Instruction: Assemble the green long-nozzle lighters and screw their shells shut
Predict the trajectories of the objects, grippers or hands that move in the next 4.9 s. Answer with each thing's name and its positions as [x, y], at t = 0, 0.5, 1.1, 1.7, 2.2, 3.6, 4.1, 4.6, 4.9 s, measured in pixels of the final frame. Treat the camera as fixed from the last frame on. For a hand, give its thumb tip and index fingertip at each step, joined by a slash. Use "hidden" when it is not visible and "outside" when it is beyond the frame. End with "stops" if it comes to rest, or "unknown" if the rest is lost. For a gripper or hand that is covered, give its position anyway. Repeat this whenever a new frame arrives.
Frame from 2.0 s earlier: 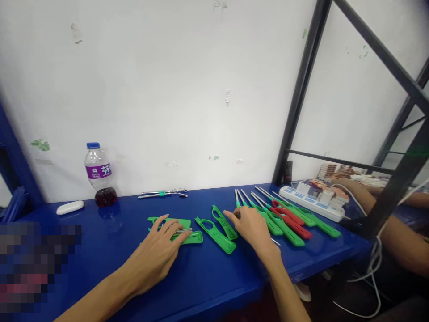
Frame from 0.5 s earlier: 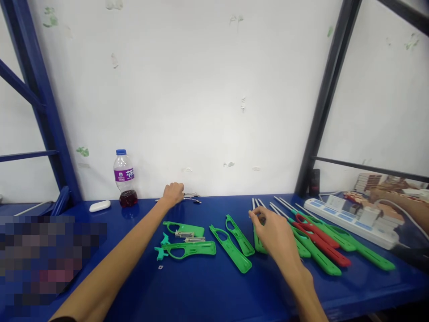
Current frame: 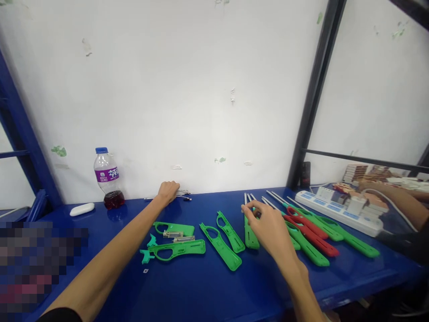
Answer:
green lighter shell half: [231, 233] [231, 233] [231, 233] [231, 233] [231, 233] [231, 233] [230, 233] [212, 244] [171, 286]
right hand: [245, 207]/[244, 215] [245, 207]/[245, 216] [243, 208]/[243, 217] [247, 208]/[246, 216] [248, 209]/[248, 216] [223, 253]/[231, 252] [230, 235]/[240, 242] [220, 237]/[229, 244] [178, 288]/[199, 289]

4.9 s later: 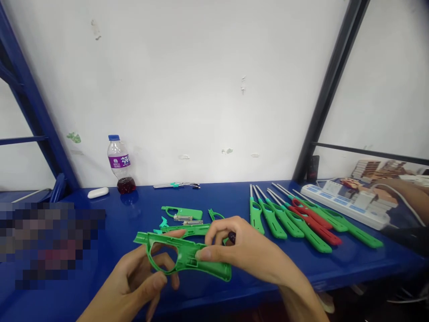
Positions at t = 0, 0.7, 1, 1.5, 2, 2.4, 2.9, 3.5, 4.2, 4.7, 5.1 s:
green lighter shell half: [186, 255] [163, 242] [164, 249] [164, 263] [164, 262] [166, 260] [160, 266] [161, 250] [163, 247] [163, 245] [162, 242]
green lighter shell half: [217, 217] [222, 232] [222, 218] [186, 236] [175, 243] [172, 243] [168, 250] [166, 244] [167, 243] [167, 241] [166, 238]
left hand: [168, 268]/[178, 245] [144, 226]/[162, 220] [146, 227]/[166, 223] [154, 234]/[171, 235] [150, 230]/[168, 225] [153, 231]/[170, 228] [148, 227]/[163, 234] [151, 234]/[168, 222] [155, 237]/[170, 222] stops
right hand: [193, 257]/[211, 259] [225, 235]/[234, 237] [230, 226]/[233, 227] [194, 243]/[205, 250] [198, 255]/[195, 257] [195, 253]/[194, 258] [179, 264]/[181, 249] [180, 271]/[172, 246] [181, 268]/[173, 242] [181, 268]/[181, 243] [181, 266]/[181, 246]

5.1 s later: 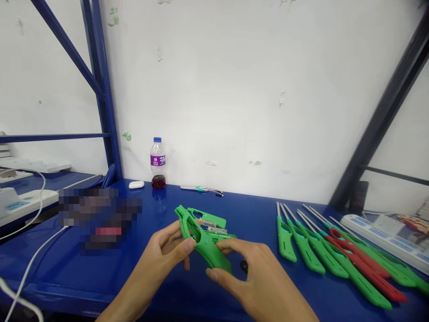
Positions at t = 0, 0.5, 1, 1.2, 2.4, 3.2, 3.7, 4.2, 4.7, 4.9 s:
green lighter shell half: [202, 241] [235, 214] [243, 201] stops
green lighter shell half: [205, 239] [236, 212] [244, 199] stops
green lighter shell half: [220, 237] [220, 237] [220, 237] [205, 237] [203, 227] [170, 233] [179, 231] [177, 230] [191, 235] [190, 234]
green lighter shell half: [209, 218] [209, 218] [209, 218] [209, 218] [209, 218] [207, 218] [209, 216] [213, 213] [198, 228] [195, 227]
left hand: [200, 236]/[205, 222] [185, 223]/[191, 227] [180, 227]/[185, 231] [186, 239]/[192, 235] [197, 230]/[201, 234] [182, 216]/[182, 223] [184, 220]/[186, 220] [182, 217]/[185, 219] [194, 224]/[198, 229] [192, 220]/[195, 227]
right hand: [213, 270]/[212, 250] [238, 225]/[242, 222] [243, 203]/[247, 201] [226, 227]/[229, 226] [227, 238]/[221, 236] [219, 224]/[218, 217] [223, 222]/[224, 215] [230, 215]/[230, 218] [219, 245]/[209, 232] [213, 249]/[203, 230]

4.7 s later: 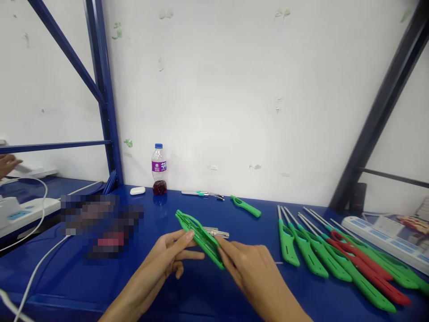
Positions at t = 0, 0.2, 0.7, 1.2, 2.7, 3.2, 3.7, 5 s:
green lighter shell half: [199, 242] [197, 241] [192, 237] [193, 238] [247, 210] stops
green lighter shell half: [202, 234] [199, 233] [195, 233] [197, 235] [248, 208] stops
green long-nozzle lighter: [286, 239] [286, 239] [286, 239] [286, 239] [282, 234] [263, 233] [204, 267] [200, 276]
small red-handled screwdriver: [278, 263] [278, 263] [278, 263] [278, 263] [278, 263] hidden hidden [251, 254]
left hand: [199, 230]/[202, 235] [197, 226]/[199, 233] [194, 225]/[196, 226] [197, 229]/[200, 224] [188, 222]/[171, 213] [207, 250]/[199, 226] [205, 283]/[208, 250] [193, 289]/[201, 269]
right hand: [223, 251]/[213, 238] [217, 255]/[207, 235] [205, 267]/[196, 237] [208, 271]/[204, 243] [278, 243]/[283, 231] [292, 262]/[288, 239] [258, 253]/[259, 254] [250, 222]/[255, 232]

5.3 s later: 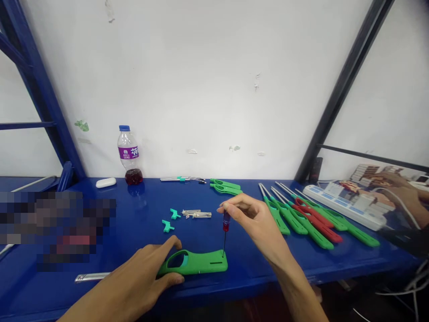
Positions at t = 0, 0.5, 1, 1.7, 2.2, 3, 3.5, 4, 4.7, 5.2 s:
green long-nozzle lighter: [180, 262] [178, 253] [177, 254] [179, 251] [196, 235] [206, 245] [195, 245] [193, 247] [191, 244] [193, 242]
small red-handled screwdriver: [226, 230] [225, 224] [222, 221] [244, 228] [244, 247] stops
left hand: [174, 268]/[183, 250] [175, 261]/[180, 244] [176, 261]/[180, 242] [178, 257]/[183, 240] [188, 247]/[194, 227] [191, 253]/[188, 266] [182, 245]/[185, 243] [170, 250]/[176, 249] [176, 247]/[179, 250] [175, 247]/[180, 249]
right hand: [225, 203]/[222, 212] [227, 207]/[225, 209] [227, 199]/[217, 202] [242, 205]/[240, 210] [216, 237]/[222, 246] [228, 240]/[220, 232] [190, 263]/[188, 241] [191, 254]/[186, 242] [187, 250]/[184, 234] [222, 210]/[214, 212]

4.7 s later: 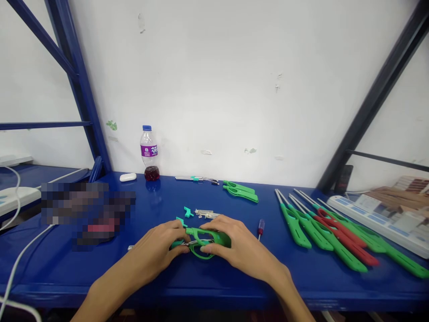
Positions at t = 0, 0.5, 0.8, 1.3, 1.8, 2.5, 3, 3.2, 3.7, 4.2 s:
left hand: [190, 244]/[191, 248] [188, 244]/[193, 246] [188, 243]/[191, 246] [187, 235]/[193, 243] [193, 243]/[191, 246] [210, 251]/[215, 235] [212, 244]/[213, 237] [210, 243]/[212, 234] [209, 242]/[211, 230] [208, 243]/[212, 230]
right hand: [201, 248]/[198, 232] [238, 212]/[229, 213] [234, 261]/[231, 238] [235, 233]/[234, 240] [234, 223]/[248, 241] [233, 261]/[231, 241] [233, 253]/[233, 239] [234, 251]/[242, 244] [236, 255]/[246, 244] [238, 220]/[246, 239]

